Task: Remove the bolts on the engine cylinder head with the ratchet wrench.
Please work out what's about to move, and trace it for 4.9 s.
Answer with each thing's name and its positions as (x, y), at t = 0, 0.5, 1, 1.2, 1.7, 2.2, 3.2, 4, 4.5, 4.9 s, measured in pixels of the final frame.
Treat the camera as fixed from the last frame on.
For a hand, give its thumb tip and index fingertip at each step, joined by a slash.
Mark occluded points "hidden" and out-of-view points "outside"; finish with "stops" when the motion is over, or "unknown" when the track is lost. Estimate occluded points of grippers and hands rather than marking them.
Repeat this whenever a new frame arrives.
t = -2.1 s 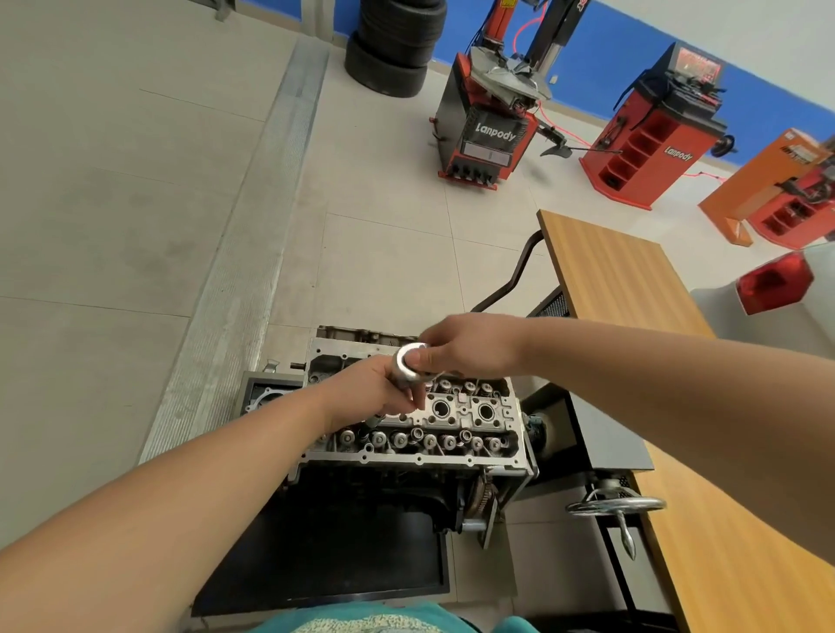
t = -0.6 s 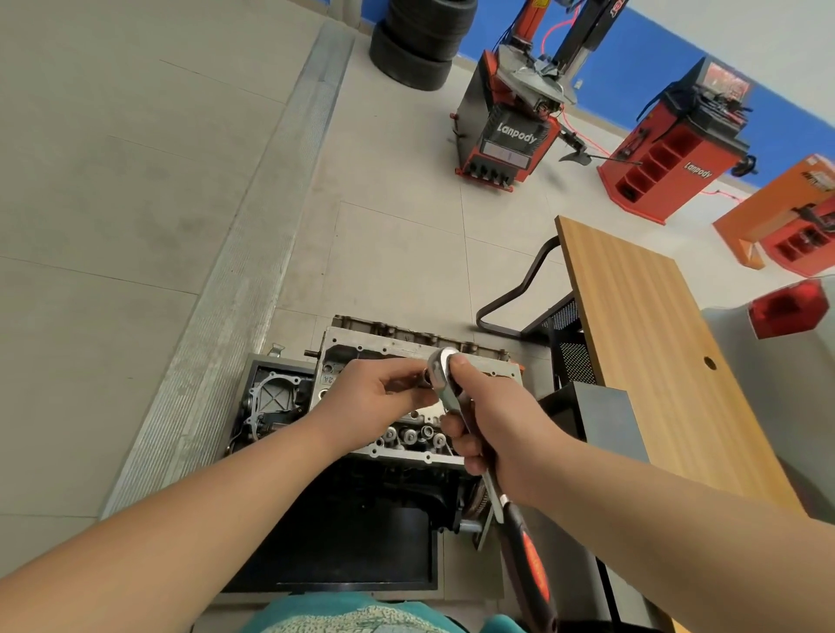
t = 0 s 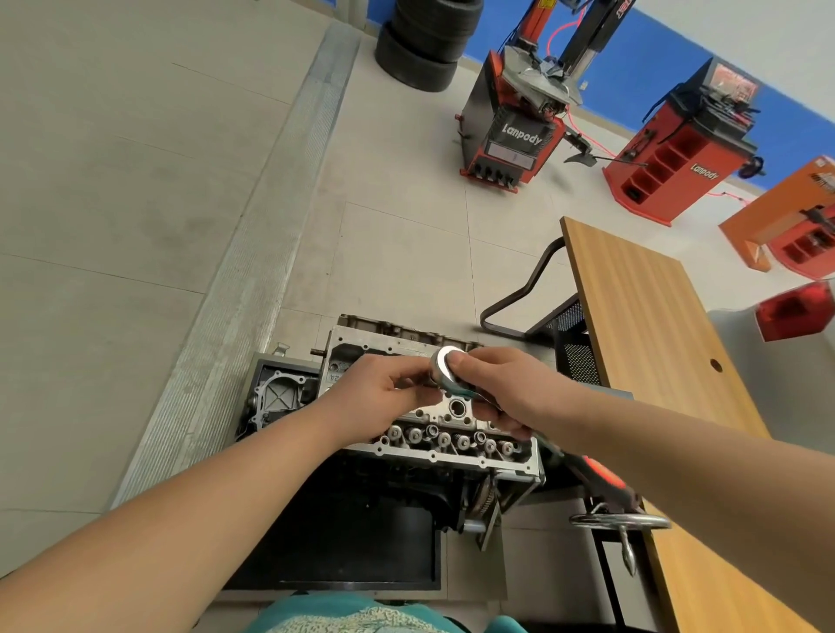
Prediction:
ratchet wrench with red and black handle: (545, 441) (452, 372) (520, 467) (532, 464) (530, 458) (516, 448) (526, 465) (531, 430) (433, 381) (486, 303)
long chrome socket extension with bit: (429, 380) (425, 384) (414, 398) (409, 404) hidden hidden hidden hidden hidden hidden
left hand: (436, 391)/(457, 376) (437, 394)/(454, 377) (434, 385)/(451, 370) (432, 379)/(456, 373) (432, 339)/(453, 382) (415, 347)/(438, 371) (432, 358)/(456, 357) (486, 413)/(469, 364) (419, 402)/(445, 379) (431, 401)/(436, 367)
right hand: (448, 350)/(448, 384) (440, 357)/(462, 378) (440, 352)/(446, 410) (443, 351)/(436, 397) (431, 354)/(437, 396) (428, 357)/(439, 416) (492, 463)/(470, 448) (494, 413)/(475, 412) (451, 381)/(415, 357) (464, 354)/(408, 365)

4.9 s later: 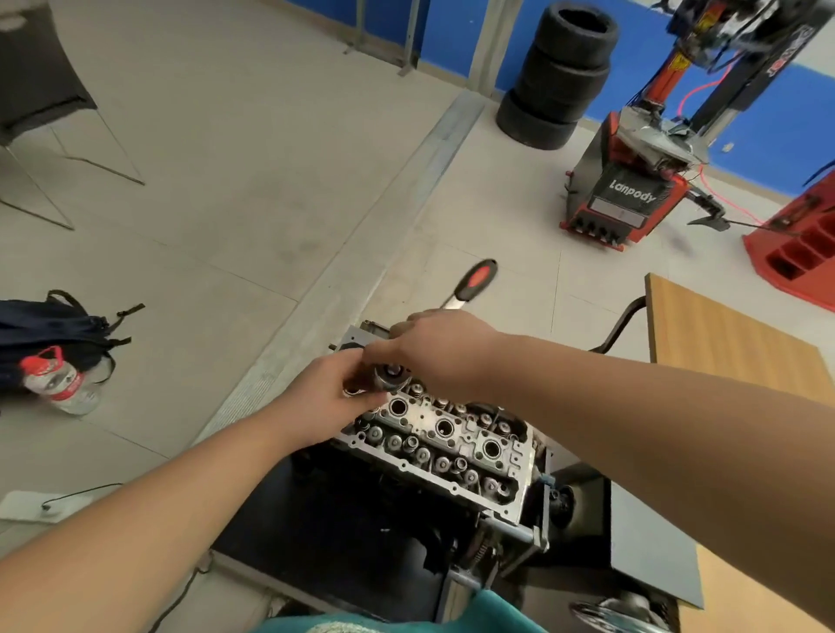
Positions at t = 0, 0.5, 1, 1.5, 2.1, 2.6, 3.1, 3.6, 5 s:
ratchet wrench with red and black handle: (446, 311) (457, 447) (447, 445) (443, 329) (368, 368) (514, 420) (683, 549) (647, 515) (618, 523)
left hand: (389, 396)/(395, 364) (390, 403)/(399, 383) (380, 397)/(395, 378) (378, 402)/(391, 386) (385, 404)/(390, 397) (380, 395)/(386, 381) (384, 386)/(383, 387) (386, 385)/(388, 385) (367, 398)/(363, 407)
right hand: (416, 354)/(361, 352) (388, 404)/(392, 381) (391, 392)/(418, 386) (403, 367)/(393, 358) (361, 388)/(365, 377) (456, 322)/(443, 323) (672, 509)/(660, 453) (648, 514)/(628, 456) (352, 391)/(331, 379)

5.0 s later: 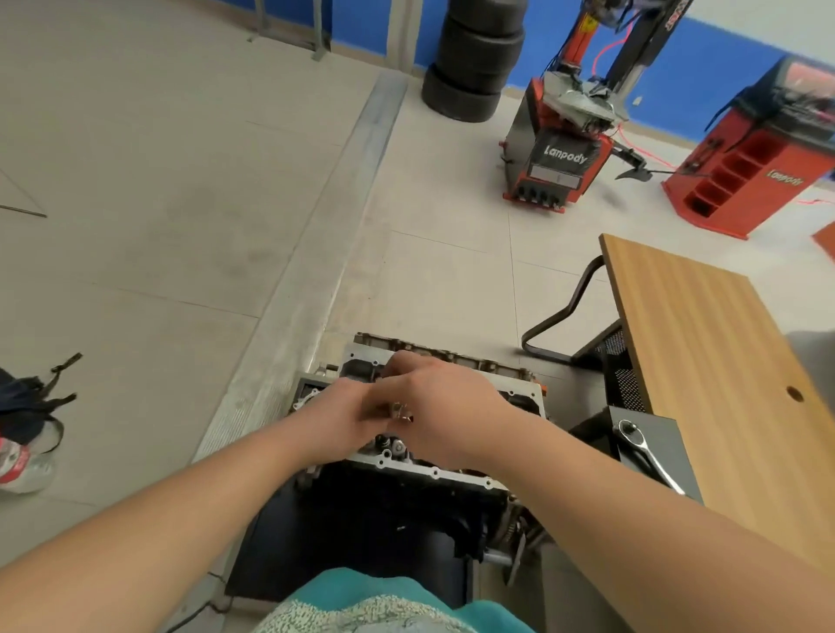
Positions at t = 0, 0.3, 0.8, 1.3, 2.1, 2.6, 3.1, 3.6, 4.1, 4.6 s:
long chrome socket extension with bit: (398, 412) (391, 409) (400, 396) (405, 399) (395, 404) (406, 394) (401, 402) stops
left hand: (394, 418)/(394, 429) (412, 423)/(415, 418) (401, 416)/(405, 421) (409, 413)/(406, 416) (400, 413)/(409, 414) (400, 413)/(405, 408) (412, 427)/(412, 412) (408, 424)/(413, 411) (402, 423)/(412, 406) (400, 422)/(412, 410)
right hand: (389, 419)/(363, 411) (418, 399)/(411, 397) (411, 389)/(396, 381) (406, 402)/(389, 399) (411, 402)/(394, 395) (377, 396)/(394, 379) (395, 382)/(418, 386) (400, 387)/(408, 392) (415, 396)/(398, 397) (405, 394)/(382, 380)

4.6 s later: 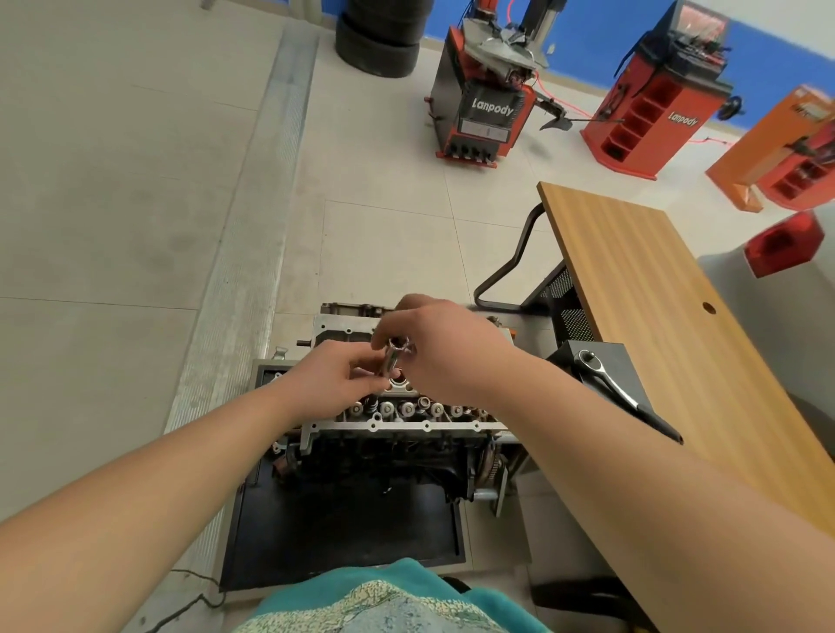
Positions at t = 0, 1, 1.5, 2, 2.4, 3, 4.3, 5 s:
long chrome socket extension with bit: (393, 359) (393, 355) (394, 359) (397, 357) (398, 354) (414, 345) (333, 349) (318, 364)
left hand: (390, 382)/(401, 368) (399, 385)/(401, 364) (392, 380)/(408, 363) (393, 380)/(396, 371) (387, 376)/(400, 365) (375, 405)/(383, 395) (286, 374)/(297, 360) (320, 390)/(330, 360)
right hand: (397, 350)/(370, 341) (389, 335)/(400, 336) (406, 348)/(385, 351) (376, 365)/(371, 354) (380, 362)/(367, 351) (412, 315)/(412, 295) (317, 349)/(323, 344) (297, 353)/(308, 322)

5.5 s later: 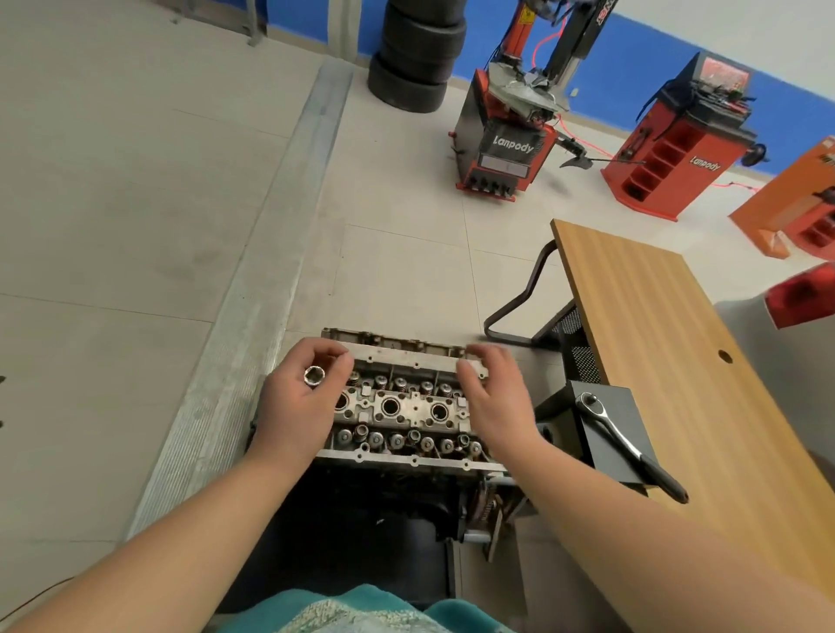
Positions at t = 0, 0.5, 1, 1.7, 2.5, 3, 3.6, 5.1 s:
ratchet wrench with red and black handle: (631, 449) (627, 437) (624, 430) (525, 389) (374, 460) (279, 342) (309, 378) (447, 427)
long chrome socket extension with bit: (314, 377) (309, 364) (317, 388) (306, 364) (298, 377) (293, 386) hidden hidden
left hand: (348, 358)/(351, 355) (331, 351)/(332, 364) (323, 353)/(326, 362) (335, 349)/(333, 363) (335, 374)/(348, 371) (316, 343)/(339, 360) (314, 334)/(332, 360) (372, 404)/(339, 348)
right hand: (458, 358)/(465, 345) (593, 429)/(611, 402) (610, 422)/(603, 413) (451, 324)/(439, 348) (319, 352)/(327, 397) (306, 362)/(320, 365) (344, 381)/(330, 362) (389, 400)/(427, 442)

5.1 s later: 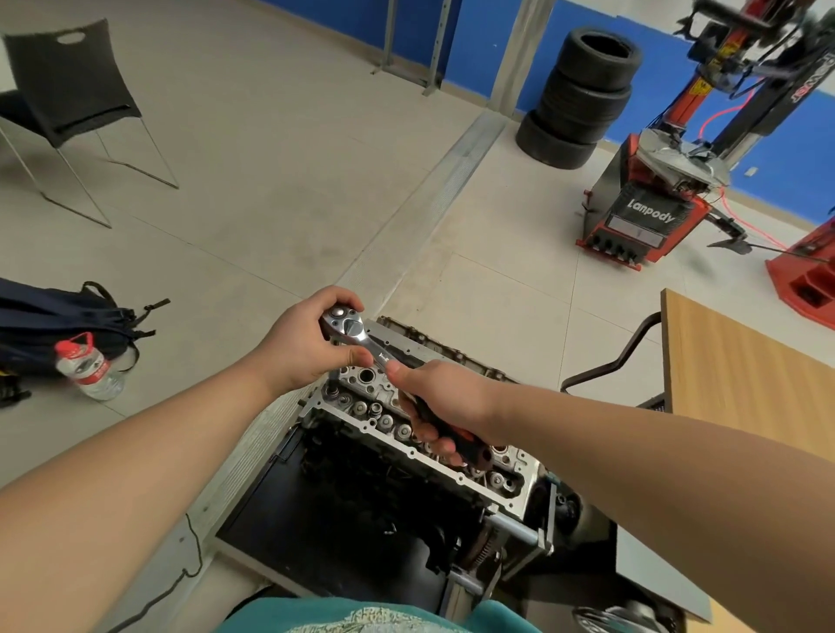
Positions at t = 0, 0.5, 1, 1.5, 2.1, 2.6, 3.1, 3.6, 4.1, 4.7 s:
ratchet wrench with red and black handle: (404, 378) (420, 347) (355, 321) (393, 269) (415, 302) (381, 405) (507, 469) (639, 529) (657, 546) (662, 555)
long chrome socket extension with bit: hidden hidden hidden hidden hidden hidden (342, 328) (335, 338) (335, 345) (334, 347)
left hand: (374, 365)/(364, 311) (389, 340)/(356, 301) (350, 346)/(357, 324) (339, 359)/(358, 346) (341, 357)/(354, 339) (342, 355)/(350, 338) (347, 345)/(347, 340) stops
right hand: (384, 361)/(409, 416) (417, 371)/(439, 372) (368, 315)/(355, 296) (371, 310)/(336, 303) (375, 332)/(343, 318) (339, 311)/(326, 317) (461, 368)/(455, 364) (634, 501)/(614, 449) (643, 490)/(639, 466) (635, 466)/(644, 436)

